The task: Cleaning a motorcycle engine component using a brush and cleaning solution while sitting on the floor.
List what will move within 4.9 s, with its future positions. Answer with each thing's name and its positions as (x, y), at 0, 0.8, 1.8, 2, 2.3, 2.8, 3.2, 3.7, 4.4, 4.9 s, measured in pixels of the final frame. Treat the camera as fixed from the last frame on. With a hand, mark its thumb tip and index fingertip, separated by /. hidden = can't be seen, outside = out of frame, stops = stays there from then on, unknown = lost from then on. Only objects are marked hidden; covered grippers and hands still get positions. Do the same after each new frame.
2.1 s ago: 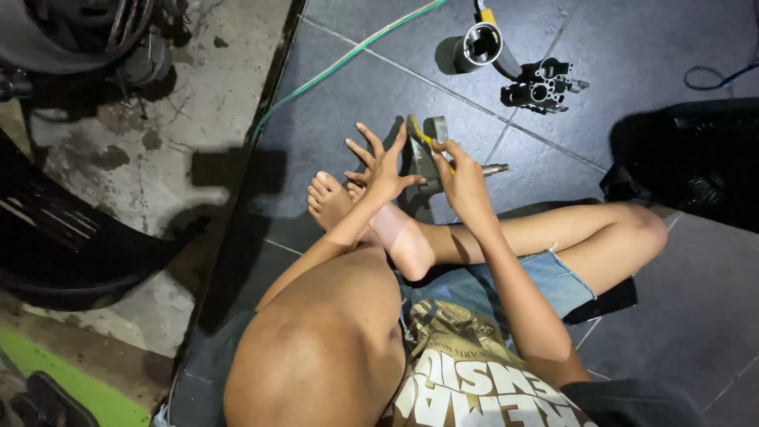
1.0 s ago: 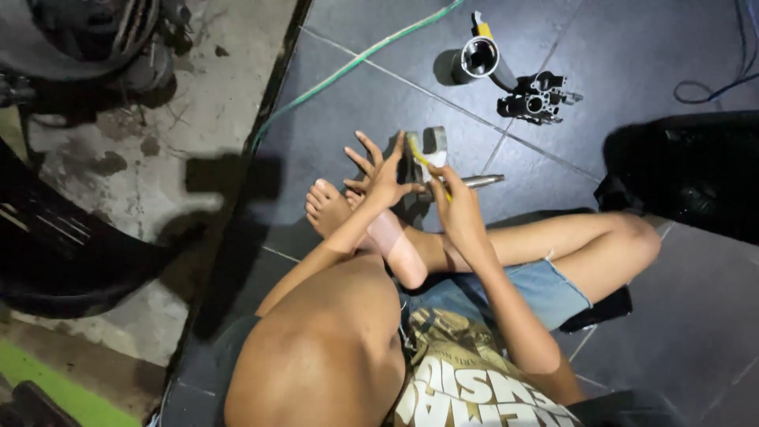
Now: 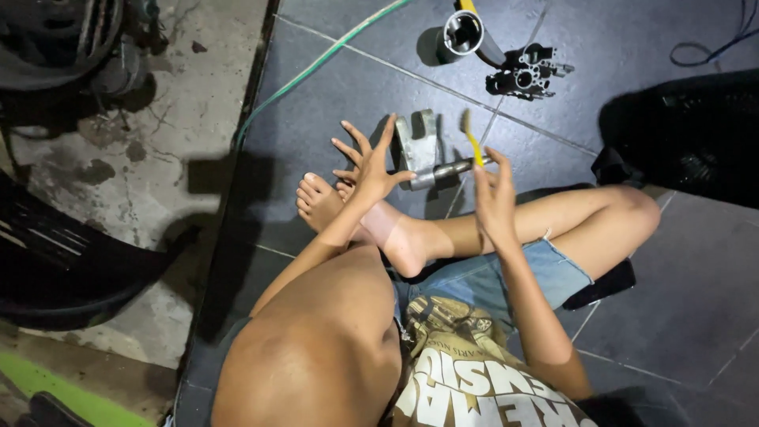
yellow toothbrush: (476, 147) (512, 157) (473, 184) (472, 181) (457, 173) (439, 160) (429, 151) (430, 150) (431, 158) (427, 137)
left hand: (416, 176)/(391, 117) (439, 159)/(421, 131) (430, 178)/(411, 138) (425, 181)/(412, 143) (424, 181)/(412, 143) (430, 175)/(412, 144) (427, 168)/(405, 129) (430, 168)/(405, 132) (425, 167)/(403, 131) (424, 168)/(404, 131)
right hand: (479, 171)/(487, 149) (480, 157)/(494, 166) (417, 195)/(456, 194) (419, 206)/(455, 199) (456, 193)/(443, 186) (452, 185)/(440, 163) (440, 181)/(421, 144) (443, 181)/(424, 152) (452, 191)/(426, 158) (441, 165)/(420, 134)

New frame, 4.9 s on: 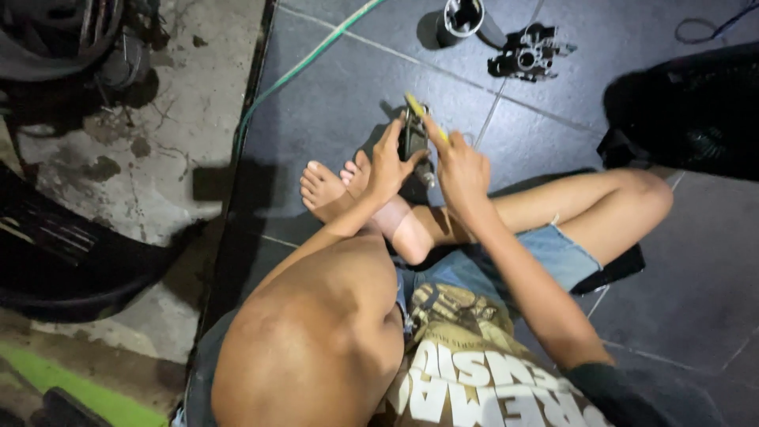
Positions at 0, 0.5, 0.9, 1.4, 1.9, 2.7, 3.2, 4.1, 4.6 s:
yellow toothbrush: (429, 122) (427, 133) (421, 122) (431, 138) (436, 143) (424, 138) (474, 109) (434, 110) (436, 112)
right hand: (445, 150)/(422, 120) (444, 159)/(420, 132) (438, 147)/(412, 119) (450, 167)/(424, 137) (456, 174)/(429, 142) (441, 168)/(415, 133) (471, 136)/(476, 102) (440, 136)/(435, 121) (439, 135)/(435, 119)

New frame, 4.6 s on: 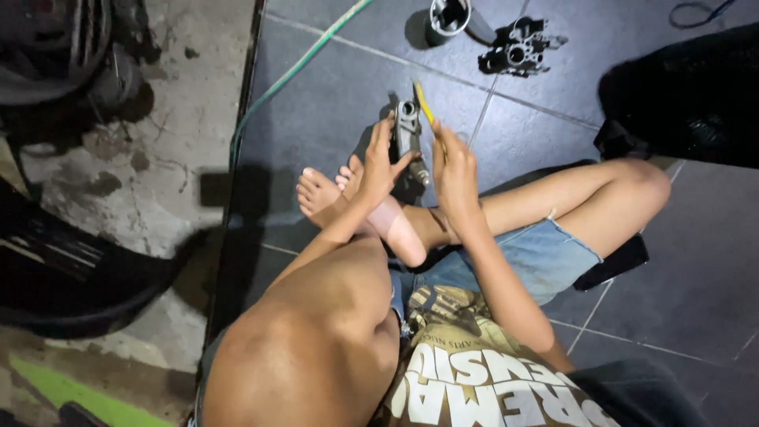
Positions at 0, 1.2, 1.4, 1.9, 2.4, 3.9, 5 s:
yellow toothbrush: (431, 117) (424, 137) (460, 140) (462, 158) (458, 156) (487, 144) (471, 160)
left hand: (421, 153)/(396, 118) (424, 155)/(400, 120) (418, 150)/(399, 123) (422, 169)/(422, 181) (321, 116)/(324, 151) (409, 126)/(393, 93) (401, 101)/(378, 104)
right hand: (435, 140)/(430, 125) (435, 162)/(430, 149) (463, 159)/(463, 144) (463, 176)/(466, 165) (461, 174)/(463, 162) (487, 160)/(488, 148) (472, 178)/(472, 168)

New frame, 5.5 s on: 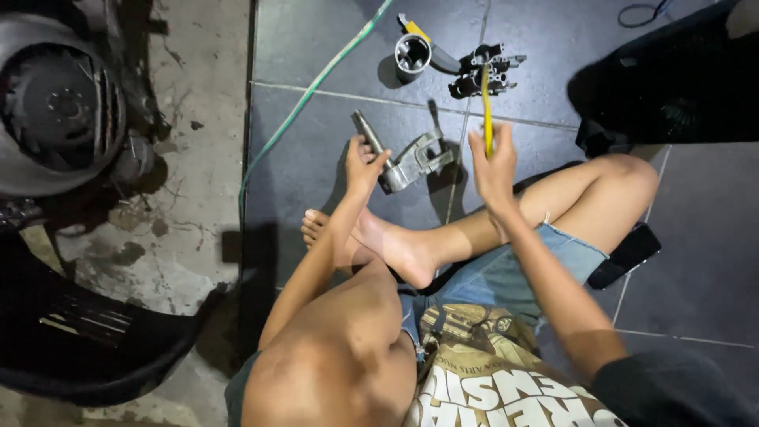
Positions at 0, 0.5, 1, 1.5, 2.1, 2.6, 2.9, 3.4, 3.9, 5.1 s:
yellow toothbrush: (487, 116) (426, 16) (381, 70) (377, 100) (460, 147) (462, 166) (457, 172) (447, 170) (421, 141) (425, 147)
forked metal engine part with shaft: (404, 166) (402, 167) (403, 167) (398, 164) (403, 165) (406, 145) stops
yellow-handled scraper blade: (433, 51) (433, 51) (362, 95) (368, 133) (376, 134) stops
left hand: (389, 153)/(365, 139) (402, 169)/(368, 138) (411, 182)/(373, 133) (409, 177)/(367, 134) (409, 186)/(387, 167) (418, 172)/(393, 155) (422, 167)/(393, 145) (415, 167)/(392, 139) (409, 173)/(402, 143) (413, 172)/(401, 145)
right hand: (472, 136)/(485, 129) (435, 42)/(443, 26) (391, 104)/(400, 74) (403, 130)/(396, 100) (453, 162)/(461, 165) (465, 183)/(461, 186) (460, 186)/(457, 188) (458, 192)/(459, 165) (429, 167)/(424, 149) (431, 169)/(425, 153)

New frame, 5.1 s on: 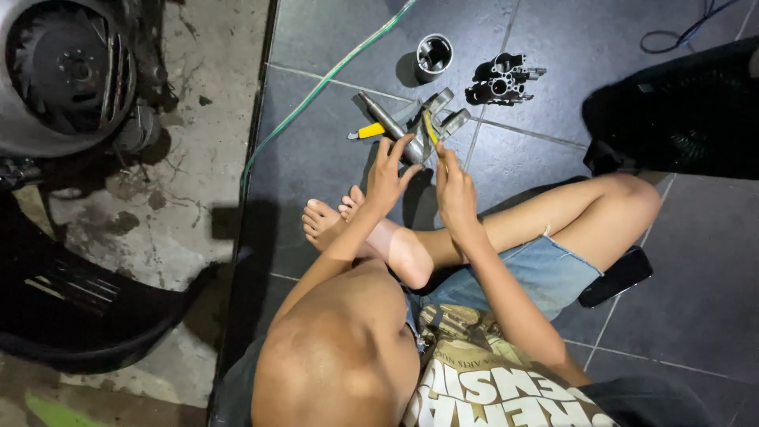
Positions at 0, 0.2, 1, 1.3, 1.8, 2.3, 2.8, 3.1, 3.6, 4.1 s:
yellow toothbrush: (436, 142) (434, 150) (446, 164) stops
left hand: (421, 166)/(413, 137) (421, 167)/(409, 138) (381, 156)/(372, 135) (377, 141)/(365, 109) (379, 143)/(381, 122) (382, 150)/(374, 113) (385, 142)/(371, 114) (378, 144)/(361, 101) (378, 148)/(375, 130) (376, 150)/(387, 110)
right hand: (440, 166)/(436, 148) (441, 173)/(436, 158) (448, 184)/(444, 165) (448, 182)/(444, 169) stops

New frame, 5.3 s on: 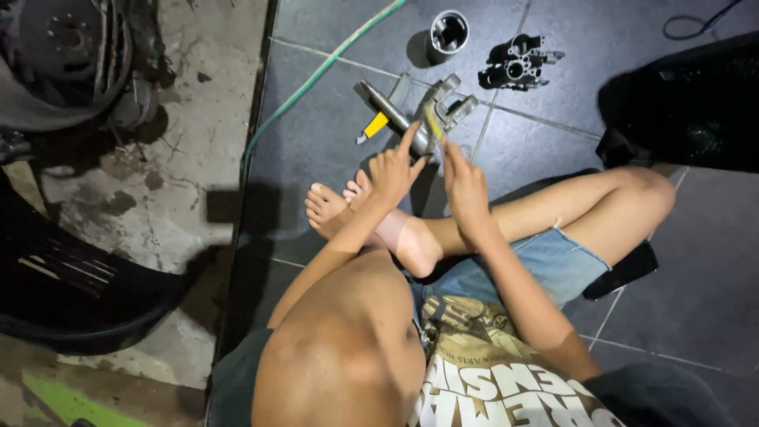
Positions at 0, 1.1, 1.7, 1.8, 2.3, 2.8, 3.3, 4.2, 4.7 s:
yellow toothbrush: (439, 135) (439, 148) (441, 152) (440, 132) (441, 124) (438, 121) (438, 127) (439, 140) (477, 140)
left hand: (424, 160)/(416, 123) (422, 151)/(415, 125) (421, 153)/(415, 125) (420, 150)/(414, 123) (422, 147)/(414, 121) (421, 146)/(413, 121) (420, 145)/(413, 119) (421, 143)/(411, 117) (429, 152)/(414, 104)
right hand: (445, 160)/(442, 146) (443, 171)/(438, 152) (448, 179)/(443, 162) (445, 155)/(442, 141) (447, 148)/(442, 131) (442, 146)/(439, 133) (442, 152)/(439, 136) (443, 160)/(438, 145) (477, 163)/(485, 143)

